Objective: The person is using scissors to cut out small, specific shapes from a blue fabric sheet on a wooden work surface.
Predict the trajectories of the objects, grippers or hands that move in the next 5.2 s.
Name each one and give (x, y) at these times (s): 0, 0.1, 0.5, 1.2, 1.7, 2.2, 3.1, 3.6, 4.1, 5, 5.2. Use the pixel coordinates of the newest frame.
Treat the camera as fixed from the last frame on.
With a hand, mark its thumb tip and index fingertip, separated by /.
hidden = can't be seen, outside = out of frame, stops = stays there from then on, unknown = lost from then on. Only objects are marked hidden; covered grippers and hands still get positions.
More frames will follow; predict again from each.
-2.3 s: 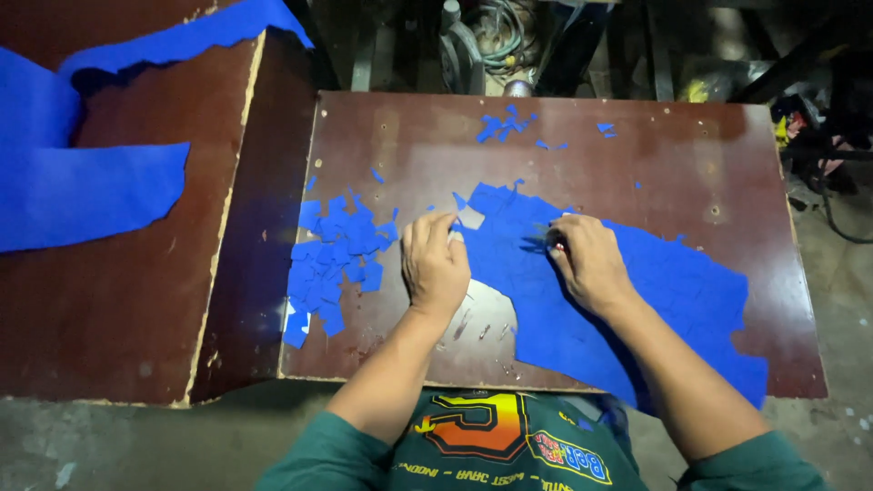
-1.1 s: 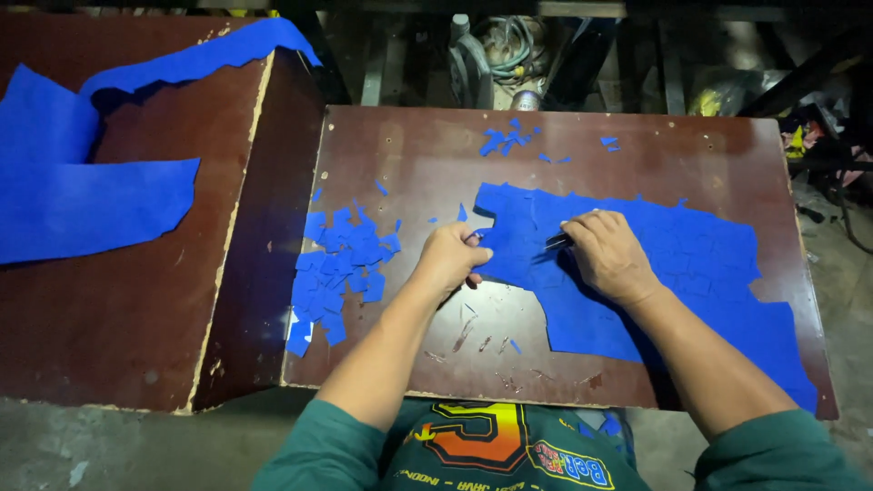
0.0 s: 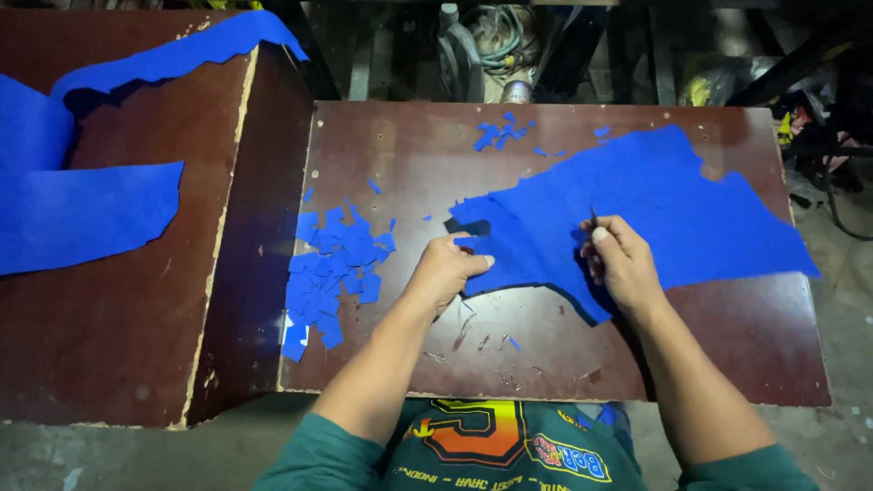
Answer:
blue fabric sheet with traced shapes: (634, 215) (635, 214) (632, 235) (627, 235) (621, 235) (619, 234) (613, 233) (612, 233) (610, 232) (625, 237) (640, 272)
small red-handled scissors: (596, 239) (591, 239) (545, 326) (536, 329) (533, 319) (531, 318) (534, 315) (531, 312) (530, 307) (575, 243) (586, 252)
left hand: (493, 261)/(490, 255) (492, 266)/(490, 259) (501, 260)/(497, 255) (509, 273)/(502, 274) (512, 280)/(507, 282) (516, 278)/(509, 281) (510, 283)/(500, 289) (505, 276)/(499, 289) (507, 276)/(500, 291) (506, 286)/(508, 285) (500, 272)/(494, 260)
right hand: (596, 231)/(583, 230) (594, 234)/(579, 229) (541, 300)/(522, 296) (530, 301)/(515, 302) (530, 299)/(515, 306) (528, 301)/(515, 308) (531, 302)/(520, 314) (529, 298)/(520, 314) (527, 292)/(520, 315) (578, 233)/(569, 225) (590, 241)/(583, 235)

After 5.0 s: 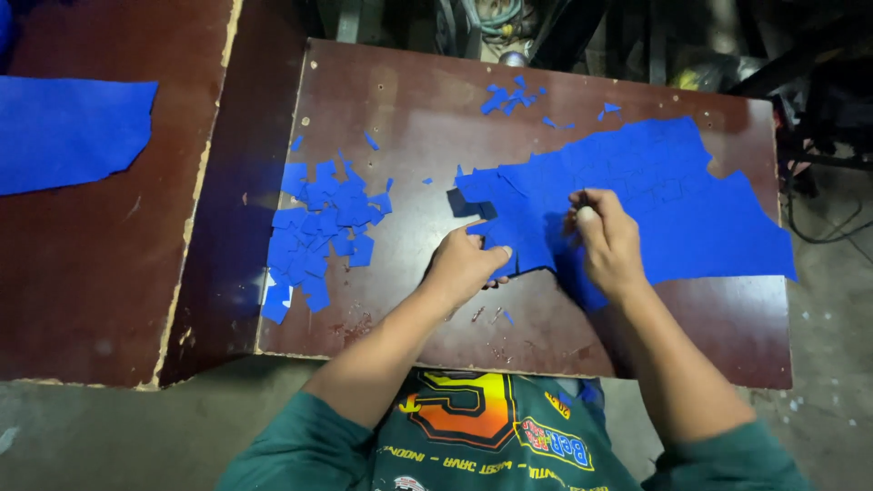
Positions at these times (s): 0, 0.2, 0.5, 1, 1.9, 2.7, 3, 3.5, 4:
blue fabric sheet with traced shapes: (633, 214) (641, 251) (649, 281) (640, 279) (639, 277) (639, 277) (638, 278) (635, 287) (608, 294)
small red-handled scissors: (578, 218) (586, 228) (563, 273) (525, 307) (526, 298) (526, 297) (524, 298) (572, 269) (531, 256)
left hand: (508, 256)/(508, 256) (502, 242)/(495, 229) (502, 242)/(505, 233) (507, 242)/(504, 242) (500, 257)/(501, 272) (501, 262)/(504, 276) (500, 262)/(504, 273) (499, 238)/(498, 231) (493, 229)/(497, 229)
right hand: (584, 208)/(573, 200) (592, 217)/(584, 212) (570, 255)/(555, 248) (525, 277)/(502, 280) (523, 264)/(506, 284) (525, 268)/(510, 286) (523, 270)/(508, 286) (580, 254)/(563, 249) (523, 246)/(511, 262)

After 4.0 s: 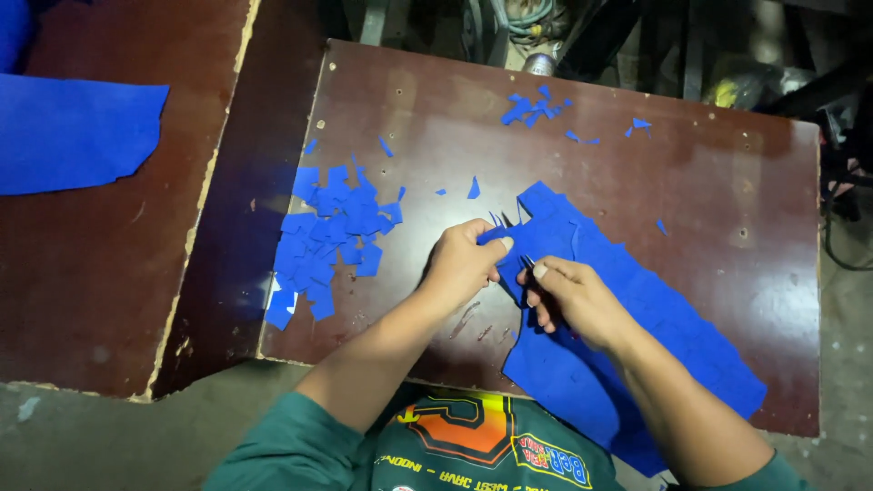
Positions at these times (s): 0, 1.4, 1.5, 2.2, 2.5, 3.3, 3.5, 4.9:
blue fabric sheet with traced shapes: (621, 327) (618, 308) (620, 307) (619, 306) (618, 305) (614, 304) stops
small red-handled scissors: (542, 280) (536, 256) (536, 256) (533, 258) (534, 258) (534, 253) (533, 252) (529, 242)
left hand: (503, 249)/(508, 249) (502, 232)/(506, 227) (503, 233)/(507, 229) (503, 237)/(511, 229) (497, 231)/(504, 224) (496, 228)/(499, 232) (496, 226)/(499, 231) (498, 219)/(502, 236)
right hand: (534, 268)/(520, 283) (532, 246)/(517, 258) (532, 246)/(517, 260) (531, 249)/(517, 263) (532, 249)/(519, 262) (533, 243)/(517, 254) stops

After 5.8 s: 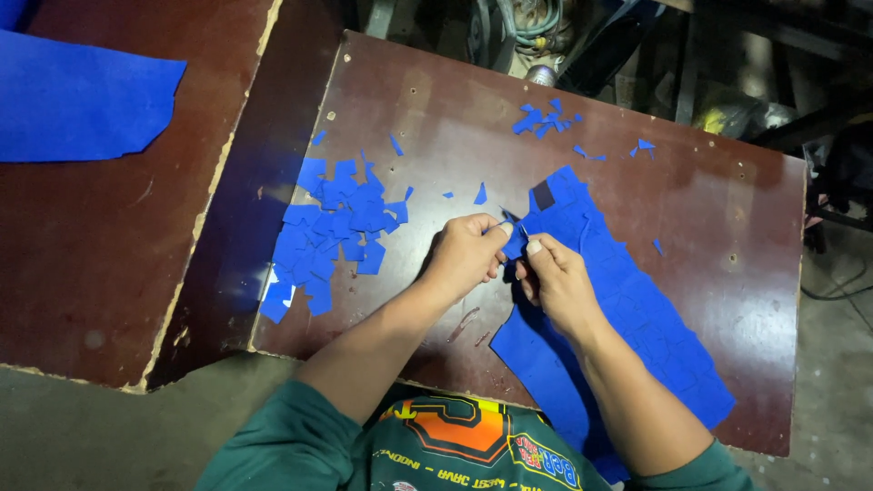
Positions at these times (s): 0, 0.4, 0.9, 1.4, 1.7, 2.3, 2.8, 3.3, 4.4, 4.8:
blue fabric sheet with traced shapes: (614, 318) (614, 318) (614, 318) (617, 326) (618, 331) (617, 335) (615, 329) stops
small red-handled scissors: (531, 248) (530, 249) (528, 249) (541, 266) (541, 272) (548, 282) (558, 266) (574, 263) (525, 269) (527, 271)
left hand: (502, 230)/(510, 243) (504, 234)/(510, 246) (505, 237)/(509, 250) (505, 236)/(508, 234) (505, 234)/(503, 227) (504, 239)/(504, 226) (513, 277)/(530, 240) (530, 282)/(527, 262) (500, 243)/(501, 245) (500, 247)/(505, 249)
right hand: (532, 244)/(512, 252) (532, 244)/(513, 252) (531, 242)/(513, 250) (546, 242)/(525, 244) (547, 250)/(526, 243) (558, 260)/(532, 251) (528, 272)/(534, 258) (546, 255)/(554, 244) (530, 267)/(509, 268) (529, 266)/(510, 270)

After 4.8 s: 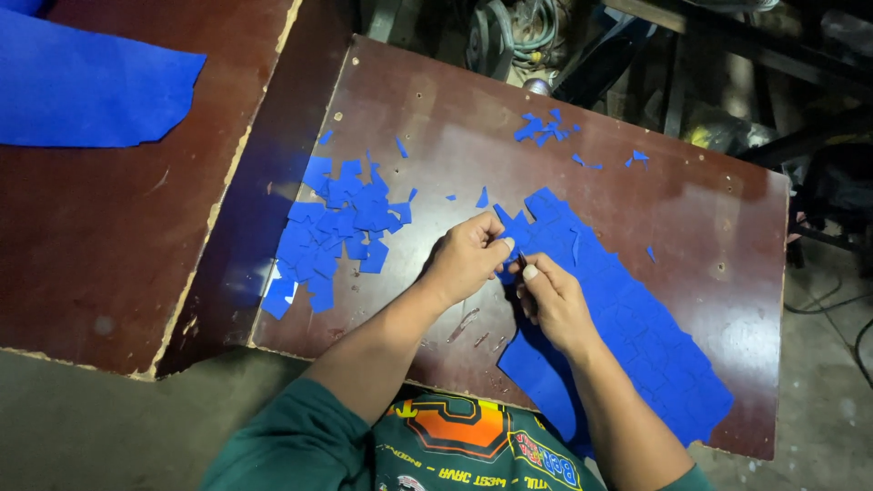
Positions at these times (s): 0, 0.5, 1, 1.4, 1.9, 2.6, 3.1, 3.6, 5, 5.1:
left hand: (503, 247)/(507, 250) (504, 248)/(509, 249) (507, 248)/(511, 250) (508, 241)/(506, 242) (512, 249)/(509, 242) (512, 242)/(507, 245) (515, 244)/(510, 245) (520, 246)/(512, 249) (511, 237)/(512, 231) (512, 244)/(513, 235)

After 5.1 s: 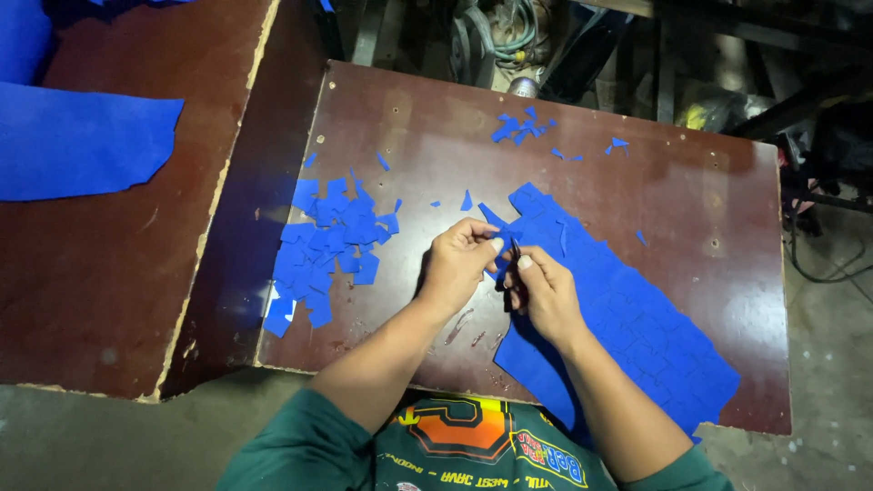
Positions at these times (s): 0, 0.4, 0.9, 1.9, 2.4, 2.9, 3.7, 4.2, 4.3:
small red-handled scissors: (517, 273) (517, 267) (517, 262) (524, 258) (552, 251) (521, 268) (517, 257) stops
left hand: (498, 243)/(498, 235) (497, 243)/(499, 232) (502, 245)/(500, 243) (505, 246)/(504, 246) (513, 262)/(510, 238) (495, 237)/(495, 238) (500, 241)/(499, 243) stops
right hand: (523, 259)/(502, 259) (522, 259)/(503, 260) (521, 257)/(503, 261) (529, 254)/(509, 255) (523, 258)/(533, 245) (524, 260)/(502, 258) (519, 256)/(501, 266) (519, 254)/(506, 273) (520, 255)/(508, 272)

